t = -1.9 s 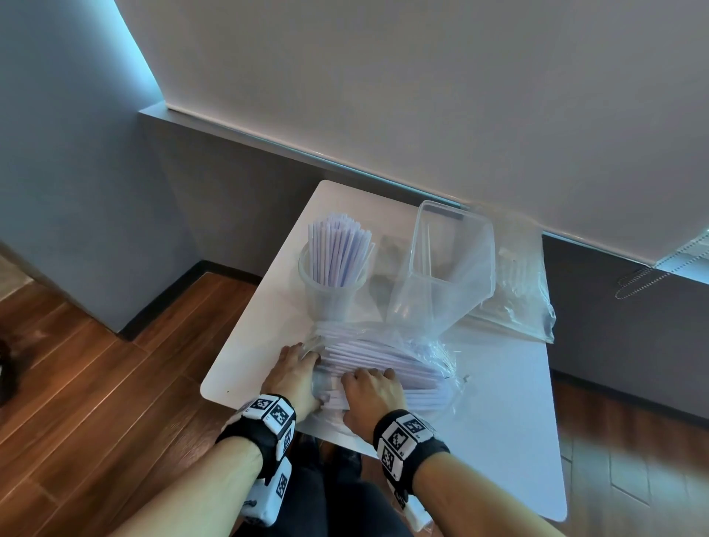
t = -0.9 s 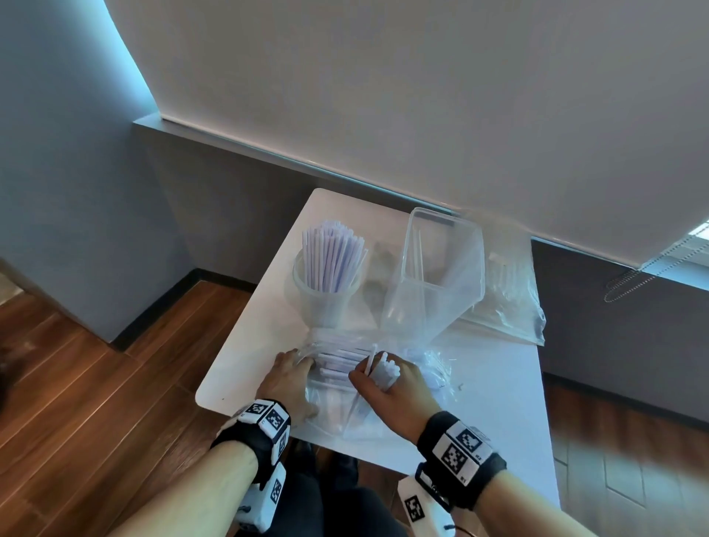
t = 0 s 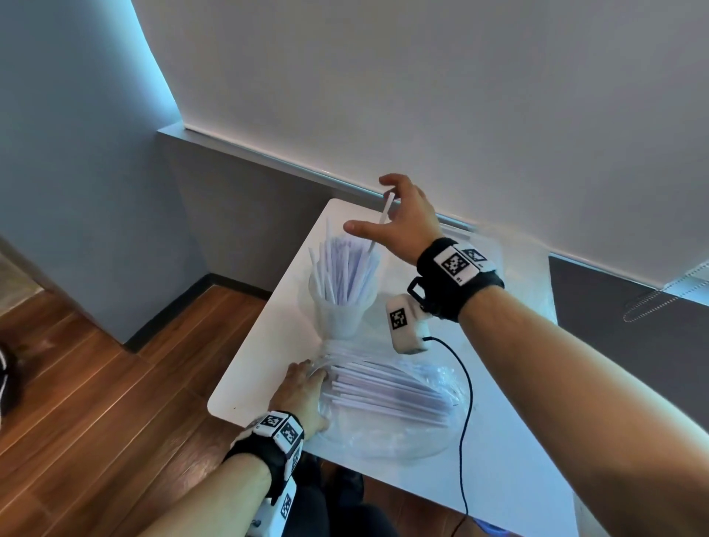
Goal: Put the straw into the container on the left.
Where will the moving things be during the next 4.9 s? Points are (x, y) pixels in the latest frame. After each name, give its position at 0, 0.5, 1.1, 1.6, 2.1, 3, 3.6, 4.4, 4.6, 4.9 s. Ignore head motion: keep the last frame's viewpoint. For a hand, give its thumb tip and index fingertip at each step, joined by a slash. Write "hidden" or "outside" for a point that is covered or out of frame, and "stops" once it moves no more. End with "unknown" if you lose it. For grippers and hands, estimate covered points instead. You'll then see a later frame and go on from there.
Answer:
bunch of white wrapped straws: hidden hidden hidden (390, 411) (393, 413) (414, 327) (346, 272) hidden hidden hidden
left hand: (333, 416)/(327, 368) (331, 411)/(327, 362) (332, 417)/(328, 370) (330, 417)/(327, 368) (330, 421)/(328, 369) (327, 396)/(335, 331) (330, 392)/(336, 329) (327, 391)/(335, 330) (324, 392)/(333, 328) (334, 377)/(336, 331)
right hand: (346, 223)/(380, 184) (355, 394)/(336, 392) (385, 440)/(373, 421) (367, 414)/(367, 401) (360, 413)/(361, 398) (393, 318)/(393, 326) (349, 215)/(382, 172) (307, 273)/(315, 222) (308, 269)/(307, 228) (330, 252)/(318, 230)

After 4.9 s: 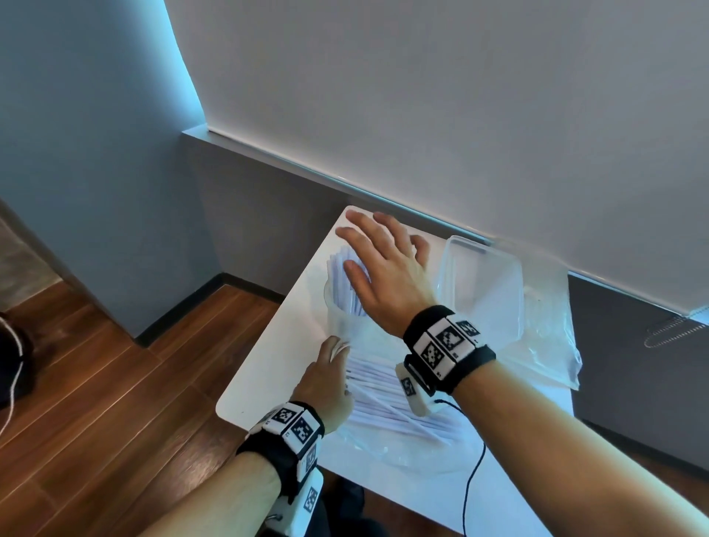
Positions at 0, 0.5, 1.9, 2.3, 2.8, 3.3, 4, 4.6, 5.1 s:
bunch of white wrapped straws: hidden hidden (405, 427) (407, 423) (423, 403) (425, 390) (408, 234) (358, 287) hidden
left hand: (345, 388)/(349, 340) (342, 407)/(341, 380) (342, 410)/(353, 366) (339, 402)/(351, 362) (341, 403)/(351, 362) (340, 405)/(350, 363) (345, 403)/(354, 363) (348, 398)/(354, 359) (338, 402)/(354, 358)
right hand: (350, 262)/(338, 238) (396, 427)/(383, 418) (374, 431)/(375, 408) (378, 422)/(379, 400) (397, 395)/(401, 413) (407, 387)/(422, 404) (380, 232)/(382, 240) (363, 267)/(360, 231) (376, 398)/(372, 378)

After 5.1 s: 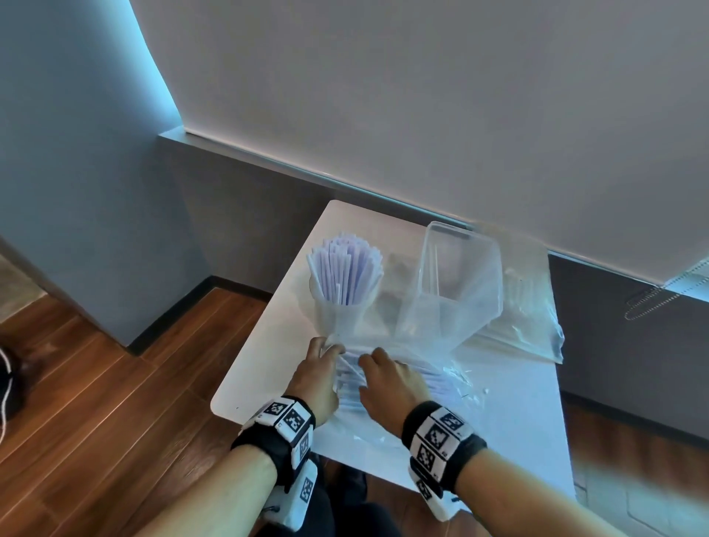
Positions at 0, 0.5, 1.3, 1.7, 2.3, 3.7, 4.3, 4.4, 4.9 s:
bunch of white wrapped straws: hidden hidden (392, 407) (389, 411) (412, 378) (368, 245) hidden hidden hidden
left hand: (330, 390)/(344, 347) (327, 395)/(335, 330) (327, 396)/(325, 376) (314, 410)/(319, 377) (322, 399)/(326, 346) (319, 395)/(334, 344) (321, 394)/(334, 338) (320, 393)/(333, 339) (321, 397)/(335, 346)
right hand: (366, 383)/(362, 364) (397, 381)/(383, 375) (378, 407)/(371, 399) (363, 411)/(364, 398) (382, 361)/(390, 382) (346, 254)/(353, 240) (340, 271)/(340, 236) (339, 267)/(344, 223) (361, 391)/(349, 389)

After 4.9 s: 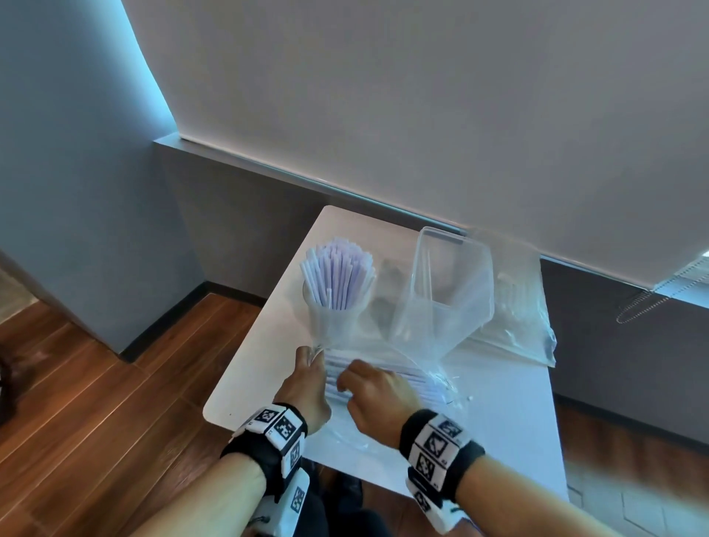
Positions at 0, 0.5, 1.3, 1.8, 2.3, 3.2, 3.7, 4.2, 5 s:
bunch of white wrapped straws: hidden hidden hidden (388, 401) (389, 402) (401, 381) (405, 387) (381, 227) hidden
right hand: (354, 396)/(342, 394) (382, 421)/(370, 401) (365, 402)/(363, 390) (362, 404)/(359, 392) (380, 437)/(372, 413) (378, 364)/(379, 387) (390, 396)/(407, 403) (355, 231)/(361, 235) (330, 280)/(334, 240)

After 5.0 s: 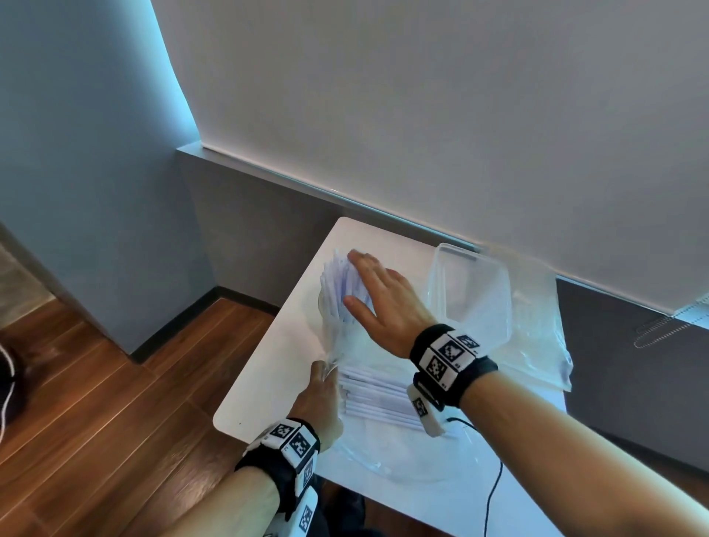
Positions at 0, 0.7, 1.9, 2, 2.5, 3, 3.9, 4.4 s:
left hand: (331, 415)/(343, 357) (337, 397)/(340, 363) (330, 405)/(337, 348) (327, 407)/(333, 349) (328, 410)/(333, 347) (332, 412)/(340, 350) (337, 408)/(342, 352) (331, 413)/(340, 352)
right hand: (348, 294)/(353, 253) (353, 325)/(332, 322) (357, 409)/(332, 372) (362, 405)/(335, 375) (378, 429)/(365, 377) (391, 446)/(376, 425) (400, 464)/(392, 446) (390, 425)/(386, 418)

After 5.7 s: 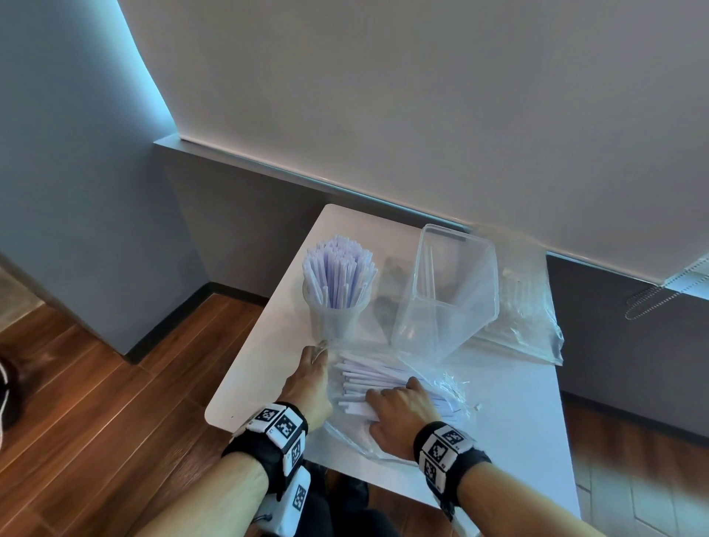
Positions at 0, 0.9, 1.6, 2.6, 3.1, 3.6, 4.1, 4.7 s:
bunch of white wrapped straws: (397, 411) (400, 331) (336, 277) hidden hidden hidden hidden hidden
right hand: (375, 417)/(376, 406) (373, 323)/(381, 340) (331, 236)/(350, 185) (376, 392)/(359, 389) (387, 369)/(372, 359) (391, 427)/(373, 408) (399, 437)/(383, 421) (389, 403)/(379, 388)

